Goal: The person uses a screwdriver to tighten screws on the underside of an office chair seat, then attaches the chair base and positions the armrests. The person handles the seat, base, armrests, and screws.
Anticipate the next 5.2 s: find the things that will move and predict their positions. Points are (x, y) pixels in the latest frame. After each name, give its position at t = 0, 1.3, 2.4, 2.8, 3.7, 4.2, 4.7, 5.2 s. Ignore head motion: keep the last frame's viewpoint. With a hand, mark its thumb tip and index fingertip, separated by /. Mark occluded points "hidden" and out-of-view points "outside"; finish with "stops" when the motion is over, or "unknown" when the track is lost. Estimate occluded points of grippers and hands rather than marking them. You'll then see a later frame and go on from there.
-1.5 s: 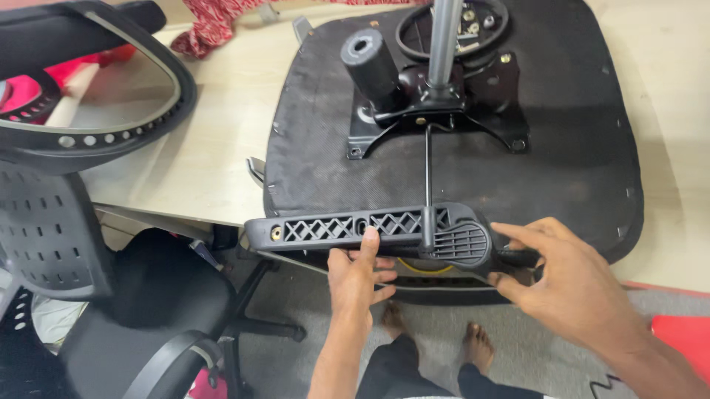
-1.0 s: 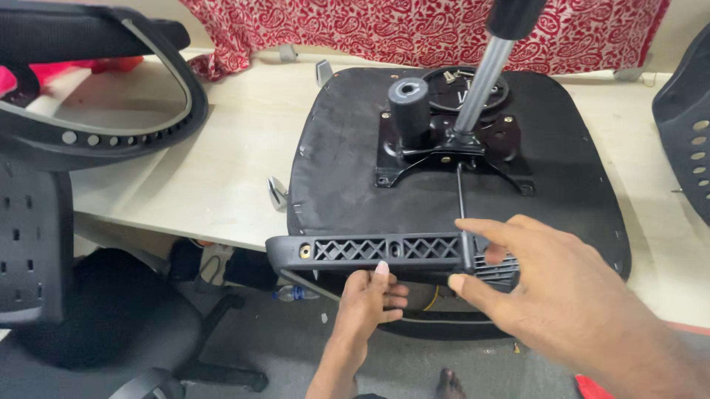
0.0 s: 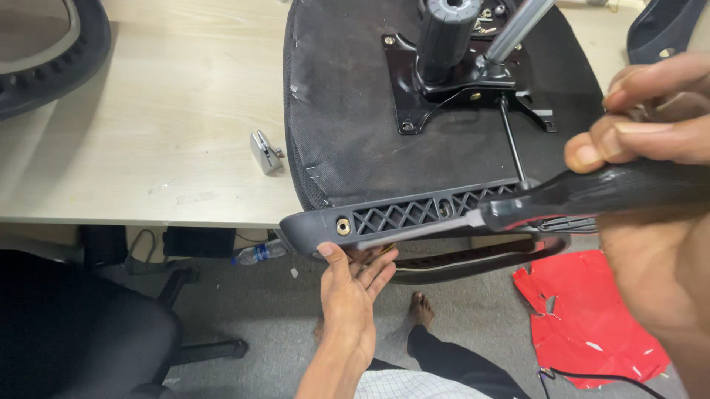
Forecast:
black plastic armrest with lattice mounting bar: (444, 213) (432, 211) (420, 211) (415, 203) (417, 198) (421, 198) (423, 200) (429, 202)
black-handled screwdriver: (505, 214) (517, 272) (499, 251) (491, 250) hidden hidden hidden (528, 157)
left hand: (323, 242)/(370, 244) (323, 242)/(371, 241) (299, 231)/(346, 243) (293, 229)/(287, 260) (287, 187)/(289, 167) (293, 188)/(291, 167) (291, 187)/(290, 166) (290, 188)/(285, 161)
right hand: (654, 139)/(646, 124) (378, 246)/(387, 187) (375, 246)/(381, 195) (369, 241)/(373, 186) (368, 237)/(376, 186) (371, 239)/(378, 188) (371, 235)/(385, 165) (612, 29)/(615, 16)

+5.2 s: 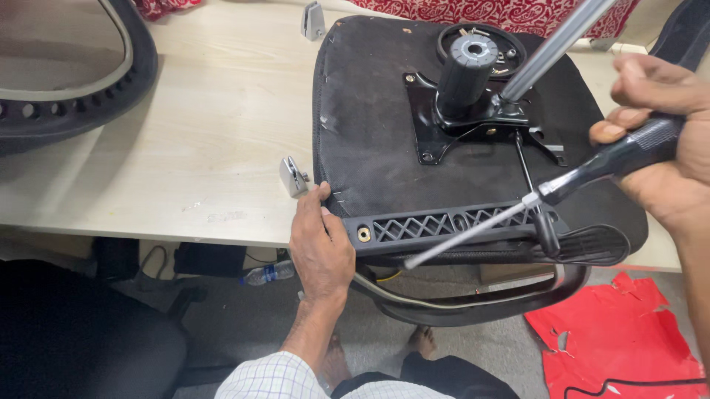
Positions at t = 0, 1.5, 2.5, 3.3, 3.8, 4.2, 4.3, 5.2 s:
black plastic armrest with lattice mounting bar: (458, 226) (452, 260) (442, 261) (438, 259) (451, 257) (450, 258) (451, 257) (465, 240)
black-handled screwdriver: (560, 187) (391, 163) stops
brass-colored screw: hidden hidden hidden hidden (488, 20) (408, 158) (408, 167) (423, 206)
left hand: (326, 211)/(321, 186) (321, 259)/(330, 218) (344, 245)/(338, 228) (334, 243)/(334, 228) (322, 253)/(334, 217) (319, 251)/(333, 219) (320, 250)/(333, 218) (330, 226)/(344, 196)
right hand: (629, 77)/(630, 66) (495, 59)/(498, 39) (462, 106)/(476, 102) (493, 12)/(492, 4) (498, 9)/outside (421, 163)/(410, 150) (421, 169)/(410, 160) (438, 206)/(429, 193)

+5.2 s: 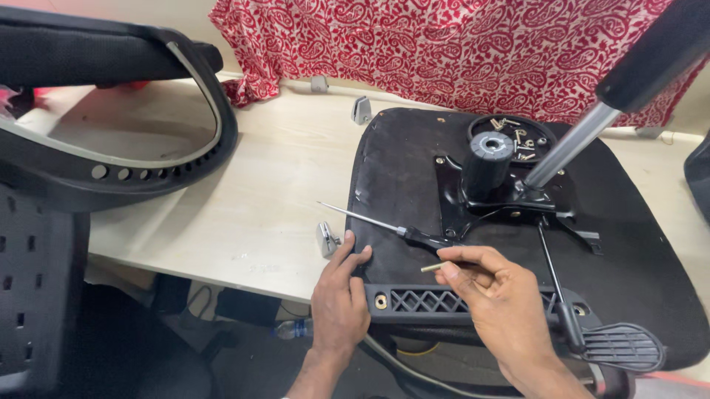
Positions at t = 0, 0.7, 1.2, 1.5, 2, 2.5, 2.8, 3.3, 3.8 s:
brass-colored screw: (433, 267) (403, 285) (387, 285) (382, 291) (381, 292) (383, 295) hidden hidden hidden
right hand: (446, 268)/(440, 255) (411, 289)/(410, 275) (397, 287)/(395, 273) (386, 296)/(382, 279) (387, 294)/(381, 280) (394, 295)/(384, 281) (392, 305)/(381, 294) (380, 303)/(380, 292) (377, 301)/(392, 301)

